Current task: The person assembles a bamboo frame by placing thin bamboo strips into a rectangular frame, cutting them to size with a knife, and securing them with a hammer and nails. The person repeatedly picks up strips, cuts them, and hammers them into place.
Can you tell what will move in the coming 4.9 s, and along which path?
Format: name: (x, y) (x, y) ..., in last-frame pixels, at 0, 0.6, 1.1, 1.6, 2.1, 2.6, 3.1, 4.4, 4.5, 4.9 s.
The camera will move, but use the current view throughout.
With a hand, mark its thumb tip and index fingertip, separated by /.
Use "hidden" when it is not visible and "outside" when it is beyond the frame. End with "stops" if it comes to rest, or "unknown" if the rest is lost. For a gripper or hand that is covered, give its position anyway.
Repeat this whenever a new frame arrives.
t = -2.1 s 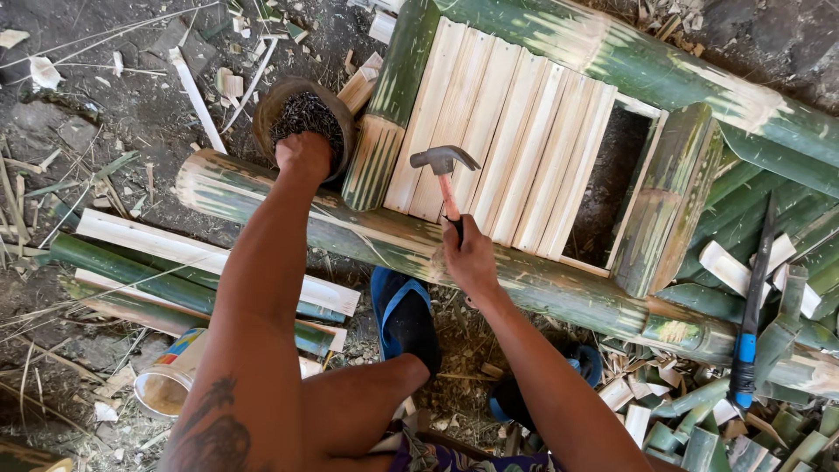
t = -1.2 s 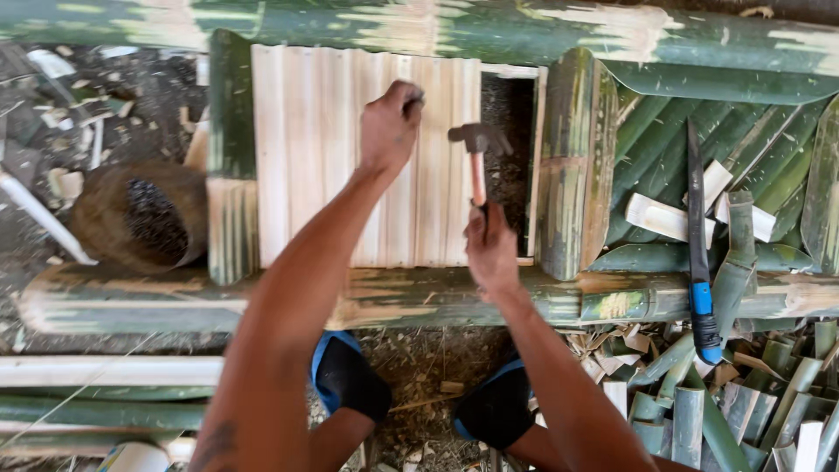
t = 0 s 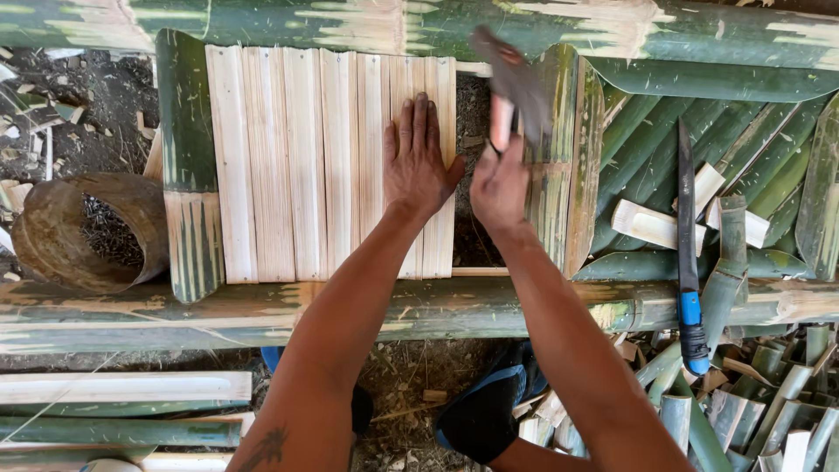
claw hammer with black grip: (501, 131) (477, 112) (367, 230) (333, 261) stops
pale split bamboo strip: (125, 387) (125, 387) (125, 387) (91, 390) (71, 420) (235, 231) (480, 237) (470, 203) (470, 202) (472, 196)
left hand: (465, 158)/(428, 102) (464, 161)/(428, 114) (166, 227)/(161, 226) (93, 395)/(39, 418) (5, 449)/(23, 457) (186, 240)/(171, 204) (474, 232)/(463, 217) (479, 276)/(476, 250) stops
right hand: (487, 140)/(488, 140) (482, 139)/(488, 139) (363, 274)/(361, 249) (222, 413)/(215, 397) (225, 430)/(222, 408) (296, 376)/(295, 340) (498, 286)/(501, 269) (526, 244)/(524, 233) (525, 246)/(522, 236) (630, 271)/(639, 258)

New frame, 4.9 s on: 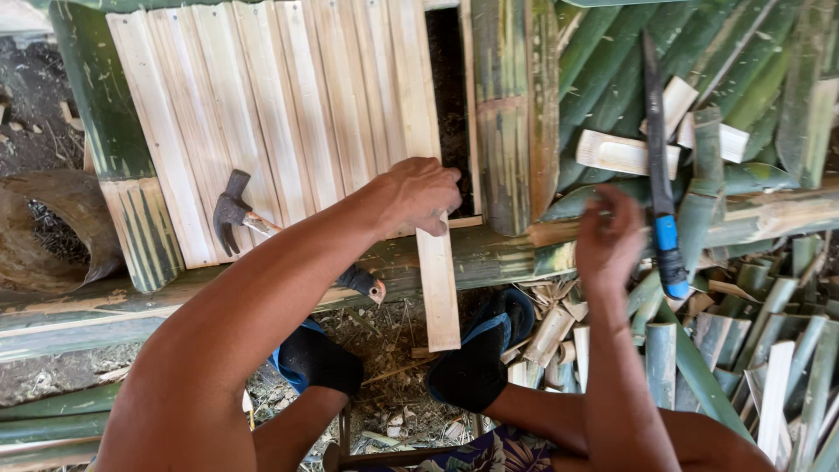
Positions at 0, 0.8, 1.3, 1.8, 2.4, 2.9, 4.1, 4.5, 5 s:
claw hammer with black grip: (273, 231) (273, 231) (273, 231) (273, 231) (273, 231) (273, 231) (273, 231) (273, 231) (265, 252)
long knife with blue handle: (659, 170) (561, 263) (546, 225) (610, 183) (597, 177) (531, 228) (644, 181) stops
pale split bamboo strip: (423, 151) (475, 283) (475, 274) (583, 269) (584, 260) (495, 347) (406, 116) (403, 129) (403, 129)
left hand: (437, 233)/(430, 208) (551, 257)/(513, 265) (547, 253)/(506, 258) (491, 338)/(482, 329) (502, 357)/(494, 336) (502, 357)/(486, 336) (322, 242)/(325, 225) (302, 239)/(300, 220) (18, 282)/(19, 270)
right hand: (589, 204)/(597, 189) (564, 339)/(587, 313) (553, 329)/(567, 317) (583, 311)/(603, 301) (587, 313)/(616, 297) (543, 317)/(565, 299) (416, 174)/(430, 146) (400, 193)/(413, 162) (254, 273)/(264, 251)

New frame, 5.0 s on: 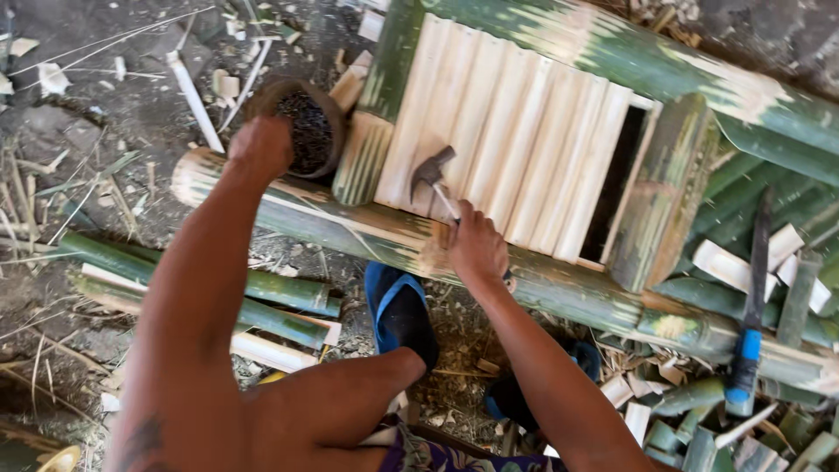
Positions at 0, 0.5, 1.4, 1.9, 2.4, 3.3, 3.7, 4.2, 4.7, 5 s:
claw hammer with black grip: (455, 212) (454, 209) (633, 315) (618, 321) (611, 313) (556, 258) (418, 205) (426, 196) (437, 204) (524, 210)
left hand: (280, 148)/(280, 141) (309, 129)/(308, 139) (571, 240)/(569, 235) (567, 256)/(566, 253) (548, 238)/(593, 228) (476, 200)/(505, 182) (334, 126)/(332, 116) (315, 144)/(312, 150) (316, 127)/(313, 112) (467, 110)/(473, 103)
right hand: (455, 222)/(465, 210) (457, 221)/(467, 207) (622, 328)/(632, 308) (607, 329)/(609, 320) (597, 330)/(606, 323) (545, 273)/(547, 277) (414, 213)/(417, 221) (420, 216)/(420, 219) (426, 217)/(424, 222) (506, 223)/(501, 225)

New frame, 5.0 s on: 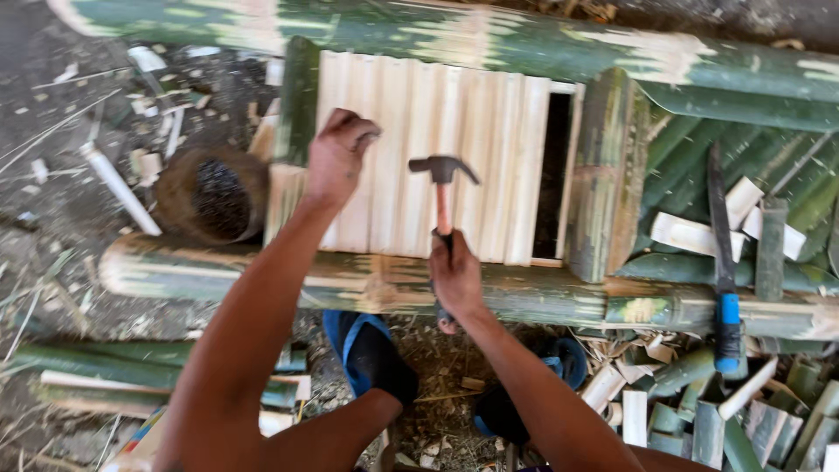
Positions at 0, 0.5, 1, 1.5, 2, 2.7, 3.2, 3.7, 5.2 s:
claw hammer with black grip: (444, 227) (577, 169) (571, 132) (565, 131) (570, 130) (540, 220) (454, 244) (463, 269) (463, 269)
yellowish split bamboo strip: hidden hidden hidden hidden hidden hidden hidden (211, 433) (523, 227)
small metal nail: (371, 134) (532, 91) hidden hidden hidden hidden hidden hidden hidden
left hand: (370, 137)/(373, 129) (537, 93)/(535, 90) (547, 94)/(547, 83) (553, 170)/(545, 158) (550, 175)/(541, 163) (492, 239)/(511, 207) (237, 239)/(232, 215) (232, 381)/(176, 400) (429, 238)/(430, 220)
right hand: (436, 242)/(433, 244) (589, 187)/(599, 168) (580, 142)/(583, 144) (572, 144)/(571, 147) (578, 143)/(580, 143) (545, 253)/(544, 245) (446, 295)/(442, 279) (276, 402)/(272, 386) (525, 300)/(548, 270)

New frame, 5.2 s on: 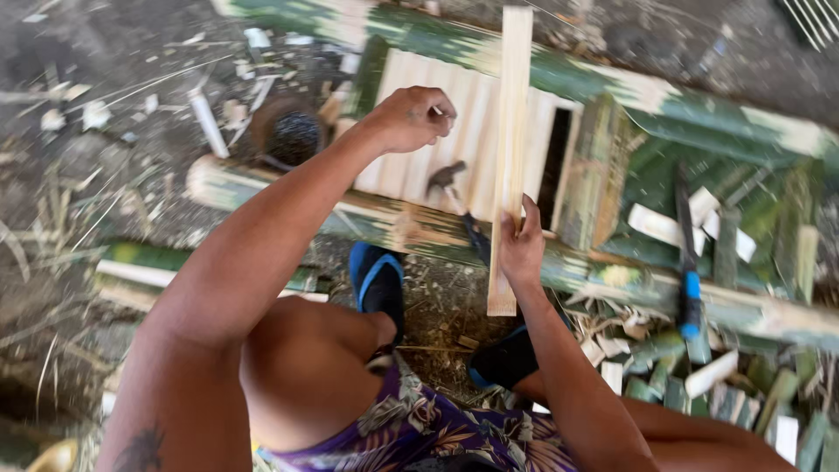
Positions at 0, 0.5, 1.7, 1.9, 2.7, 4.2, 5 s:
long knife with blue handle: (687, 249) (687, 249) (687, 249) (687, 249) (687, 249) (584, 260) (625, 242)
yellowish split bamboo strip: (510, 161) (550, 199) (547, 183) (547, 185) (547, 191) (534, 279) (582, 286)
left hand: (448, 126)/(448, 122) (510, 193)/(545, 183) (526, 221)/(557, 212) (526, 226)/(560, 211) (527, 228)/(555, 213) (593, 292)/(568, 257) (551, 315)/(557, 292)
right hand: (507, 219)/(526, 201) (544, 235)/(557, 224) (545, 230)/(550, 230) (544, 231)/(551, 229) (549, 228)/(552, 227) (603, 319)/(618, 308) (606, 300)/(622, 301)

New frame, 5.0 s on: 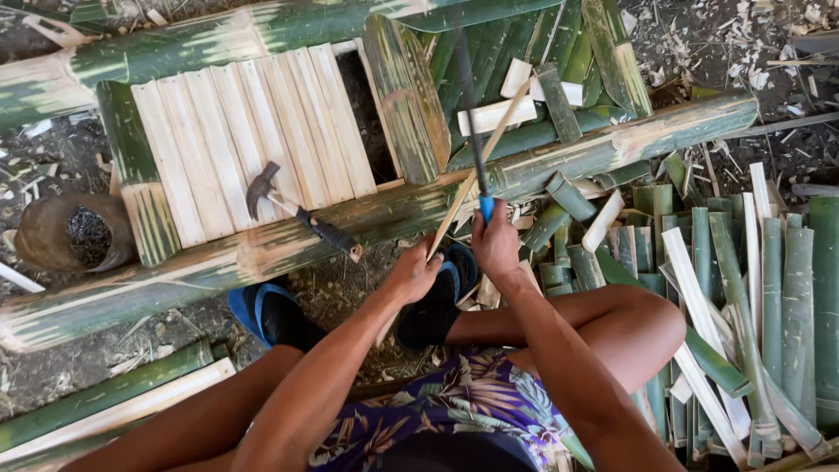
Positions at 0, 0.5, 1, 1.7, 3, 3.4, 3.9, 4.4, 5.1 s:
long knife with blue handle: (476, 144) (470, 154) (453, 192) (453, 158) (505, 138) (507, 129) stops
yellowish split bamboo strip: (452, 214) (455, 186) (438, 251) (414, 253) (307, 153) (349, 95) (355, 97) (353, 99) (340, 112)
left hand: (439, 258)/(436, 232) (436, 254)/(439, 228) (435, 261)/(439, 244) (434, 258)/(435, 257) (341, 180)/(357, 147) (348, 126)/(384, 129) (379, 159)/(373, 114) (377, 157)/(369, 115) (232, 191)/(228, 164)
right hand: (475, 217)/(490, 208) (474, 205)/(489, 189) (470, 217)/(484, 204) (476, 228)/(490, 222) (497, 179)/(509, 150) (383, 171)/(391, 152) (379, 176)/(391, 153) (381, 174)/(390, 154) (345, 188)/(346, 173)

